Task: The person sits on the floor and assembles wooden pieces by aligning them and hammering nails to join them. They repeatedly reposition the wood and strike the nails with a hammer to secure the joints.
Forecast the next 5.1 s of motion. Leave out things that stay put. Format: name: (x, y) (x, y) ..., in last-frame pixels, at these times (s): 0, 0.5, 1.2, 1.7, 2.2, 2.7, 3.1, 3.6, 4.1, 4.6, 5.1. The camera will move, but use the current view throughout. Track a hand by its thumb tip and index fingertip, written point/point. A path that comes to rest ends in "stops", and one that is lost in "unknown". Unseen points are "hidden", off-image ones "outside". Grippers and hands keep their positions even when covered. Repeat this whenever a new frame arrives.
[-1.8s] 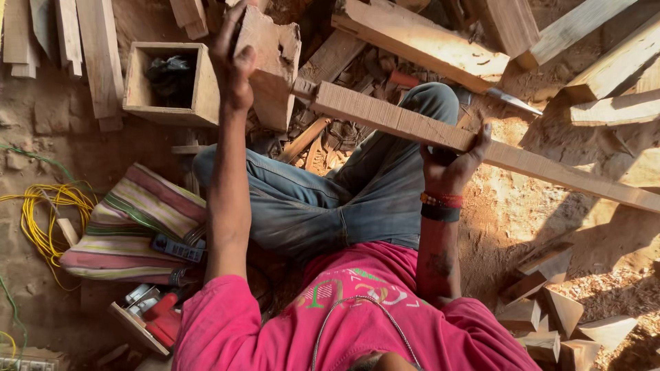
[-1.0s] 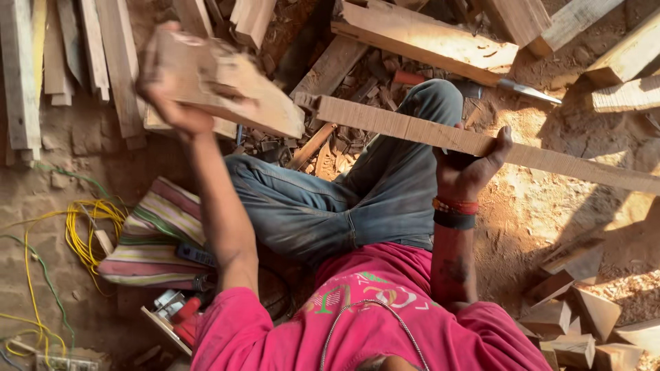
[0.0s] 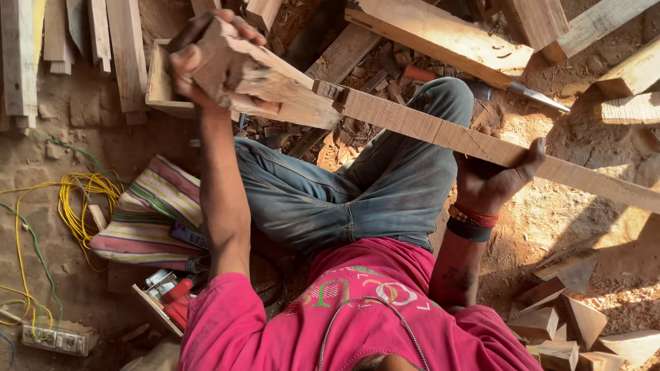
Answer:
short thick wooden post with mortise: (260, 77) (223, 58) (222, 52) (260, 70) (292, 82) (286, 91) (255, 87) (372, 45) (289, 50) (272, 94) (291, 92)
long wooden rail with tenon: (500, 150) (508, 156) (513, 154) (505, 159) (508, 165) (501, 172) (473, 180) (501, 182) (503, 178) (509, 173) (519, 171)
left hand: (192, 49)/(224, 19) (157, 35)/outside (153, 34)/outside (186, 46)/(196, 2) (246, 73)/(263, 29) (266, 82)/(279, 48) (210, 79)/(234, 44) (382, 51)/outside (283, 66)/(276, 7) (226, 114)/(252, 44) (264, 102)/(276, 45)
right hand: (544, 146)/(529, 131) (541, 149)/(521, 135) (550, 145)/(523, 119) (540, 150)/(517, 131) (552, 159)/(520, 140) (512, 163)/(491, 155) (481, 168)/(467, 165) (468, 167)/(458, 162) (479, 159)/(465, 155) (541, 168)/(514, 155) (537, 164)/(524, 143)

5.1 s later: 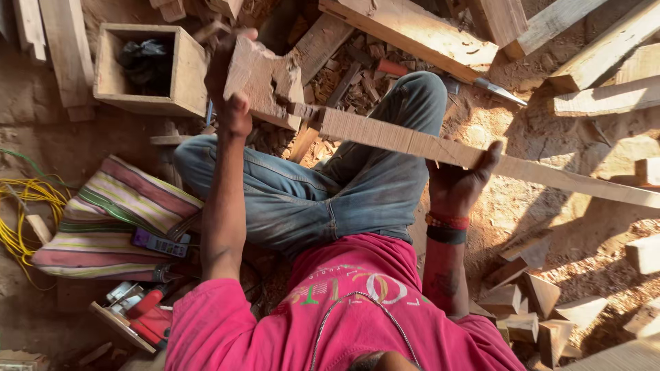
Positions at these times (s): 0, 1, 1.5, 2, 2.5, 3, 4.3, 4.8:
short thick wooden post with mortise: (264, 85) (266, 73) (270, 74) (276, 60) (291, 58) (303, 45) (285, 67) (286, 74)
long wooden rail with tenon: (485, 161) (487, 146) (482, 148) (491, 126) (494, 108) (492, 101) (505, 148) (502, 148)
adze with long dark handle: (170, 149) (170, 149) (170, 149) (170, 149) (170, 149) (170, 149) (178, 133) (177, 133)
left hand: (237, 95)/(245, 34) (239, 73)/(236, 8) (255, 84)/(247, 18) (247, 46)/(227, 7) (297, 152)/(288, 142) (277, 205)/(274, 199) (204, 118)/(187, 107) (213, 126)/(196, 109)
right hand: (501, 153)/(487, 134) (370, 135)/(411, 110) (372, 136)/(409, 120) (378, 112)/(416, 87) (396, 101)/(440, 78) (402, 91)/(449, 70) (376, 128)/(417, 110) (382, 127)/(415, 101)

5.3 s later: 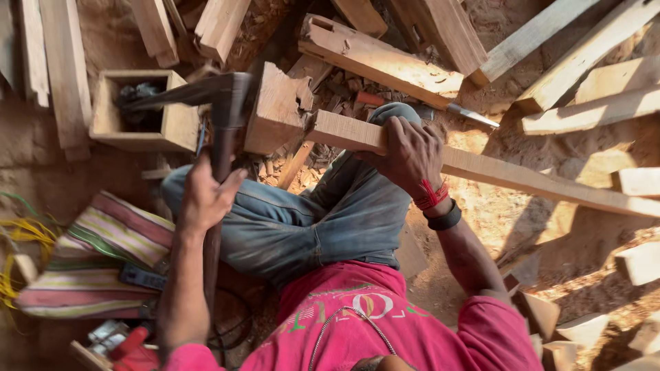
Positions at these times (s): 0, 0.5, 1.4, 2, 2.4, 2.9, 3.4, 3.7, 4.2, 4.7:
short thick wooden post with mortise: (276, 108) (271, 110) (270, 103) (269, 85) (269, 86) (271, 93) (274, 88) (300, 58) (304, 79) (302, 106)
long wooden rail with tenon: (485, 169) (469, 168) (473, 164) (473, 160) (474, 157) (473, 158) (483, 154) (501, 111) (515, 116) (497, 130)
adze with long dark handle: (219, 180) (220, 183) (203, 143) (187, 132) (182, 146) (181, 161) (230, 182) (225, 224) (194, 201) (202, 173)
left hand: (237, 172)/(222, 160) (243, 169)/(227, 153) (225, 148)/(203, 139) (235, 101)/(239, 95) (243, 120)/(250, 105) (203, 127)/(191, 133) (252, 154)/(241, 152) (242, 193)/(234, 189) (221, 188)/(209, 180) (233, 151)/(223, 145)
right hand: (355, 157)/(387, 136) (346, 152)/(376, 129) (346, 146)/(375, 121) (339, 139)/(370, 111) (340, 140)/(370, 108) (356, 133)/(392, 112) (361, 135)/(373, 109) (413, 59)/(412, 16) (419, 85)/(412, 23) (397, 111)/(395, 54)

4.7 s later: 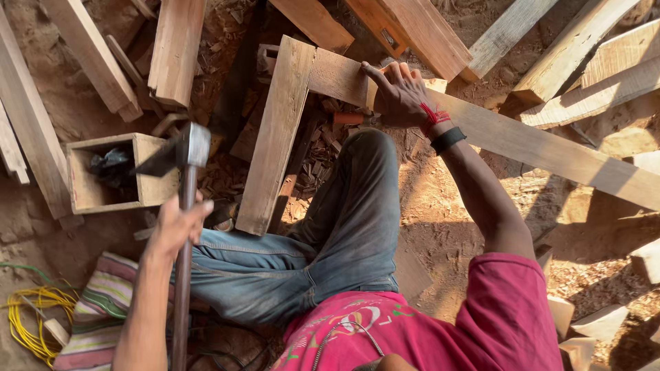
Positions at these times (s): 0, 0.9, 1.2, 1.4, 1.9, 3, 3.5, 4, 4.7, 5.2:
short thick wooden post with mortise: (275, 136) (279, 136) (278, 138) (278, 137) (278, 156) (241, 143) (278, 141) (284, 125) (306, 127) (312, 153)
long wooden rail with tenon: (490, 132) (499, 131) (498, 131) (493, 129) (487, 126) (430, 103) (513, 152) (512, 144) (481, 123) (495, 133)
adze with long dark handle: (186, 232) (205, 165) (224, 155) (223, 154) hidden hidden (220, 212) stops
left hand: (210, 206)/(200, 200) (239, 117)/(229, 106) (258, 115)/(250, 102) (244, 133)/(239, 120) (258, 175)/(246, 137) (249, 204)/(225, 168) (281, 202)/(267, 161) (293, 201)/(275, 157) (96, 187)/(93, 179) (134, 177)/(133, 175)
right hand: (379, 120)/(365, 63) (364, 122)/(369, 54) (375, 106)/(369, 57) (375, 106)/(367, 53) (361, 102)/(359, 46) (433, 99)/(412, 76) (457, 135)/(433, 99) (460, 144)/(449, 103) (436, 137)/(444, 80) (434, 137)/(440, 87)

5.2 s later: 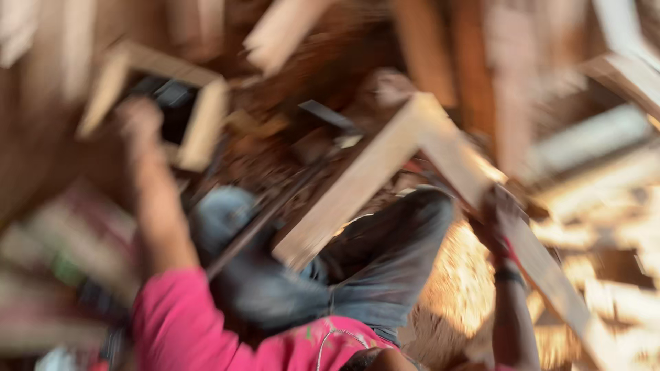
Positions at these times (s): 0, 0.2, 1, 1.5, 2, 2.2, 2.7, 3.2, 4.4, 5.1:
short thick wooden post with mortise: (351, 180) (343, 182) (338, 175) (364, 187) stops
long wooden rail with tenon: (516, 237) (523, 249) (520, 253) stops
small hammer with wooden handle: (350, 198) (350, 198) (350, 198) (350, 198) (350, 198) (350, 198) (350, 198) (360, 171) (347, 270) (366, 160)
small metal nail: hidden hidden hidden hidden hidden (374, 226) hidden hidden (414, 122) (411, 124)
left hand: (148, 116)/(146, 112) (144, 107)/(140, 106) (120, 114)/(108, 101) (329, 224)/(331, 214) (367, 243)/(368, 237) (368, 237)/(371, 231) (378, 230)/(378, 226) (344, 186)/(341, 169) (336, 298)/(327, 247) (345, 174)/(351, 141)
right hand: (466, 217)/(495, 183) (464, 217)/(492, 183) (457, 216)/(487, 181) (382, 244)/(375, 213) (388, 235)/(368, 227) (391, 232)/(373, 225) (405, 241)/(401, 236) (411, 236)/(406, 235) (417, 123)/(419, 120) (409, 120)/(406, 116)

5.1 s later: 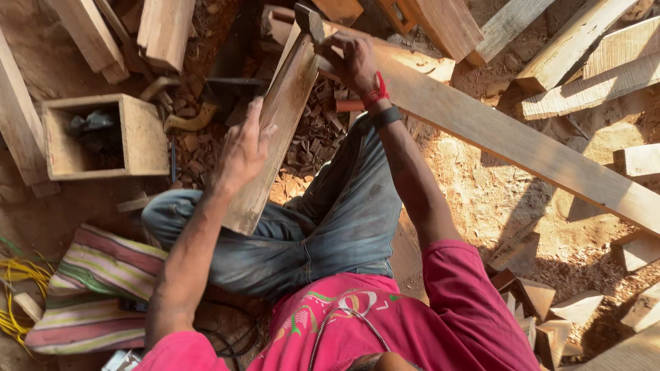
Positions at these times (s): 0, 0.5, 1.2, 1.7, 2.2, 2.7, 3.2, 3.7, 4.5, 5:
short thick wooden post with mortise: (276, 129) (276, 129) (277, 120) (271, 118) (246, 91) (241, 86) (254, 80) (244, 73) (235, 67) (232, 76)
long wooden rail with tenon: (495, 134) (495, 134) (501, 135) (509, 143) (485, 105) (479, 103) (475, 99) (478, 102) (455, 69) (454, 63)
small hammer with wooden handle: (270, 103) (266, 97) (221, 143) (221, 163) (199, 158) (168, 125) (159, 119) (159, 119) (159, 119) (159, 110)
small metal nail: (319, 46) (316, 45) hidden hidden hidden hidden hidden hidden outside outside
left hand: (264, 127)/(258, 92) (258, 130)/(251, 102) (249, 163)/(224, 156) (243, 187)/(220, 170) (228, 169)/(200, 151) (181, 142)/(159, 131) (255, 142)/(226, 102) (249, 148)/(244, 103) (250, 141)/(240, 93) (173, 102)/(144, 83)
right hand: (312, 43)/(312, 41) (310, 49)/(312, 45) (347, 96)/(363, 32) (347, 82)/(351, 22) (315, 61)/outside (317, 53)/outside (321, 54)/outside (316, 54)/outside outside outside

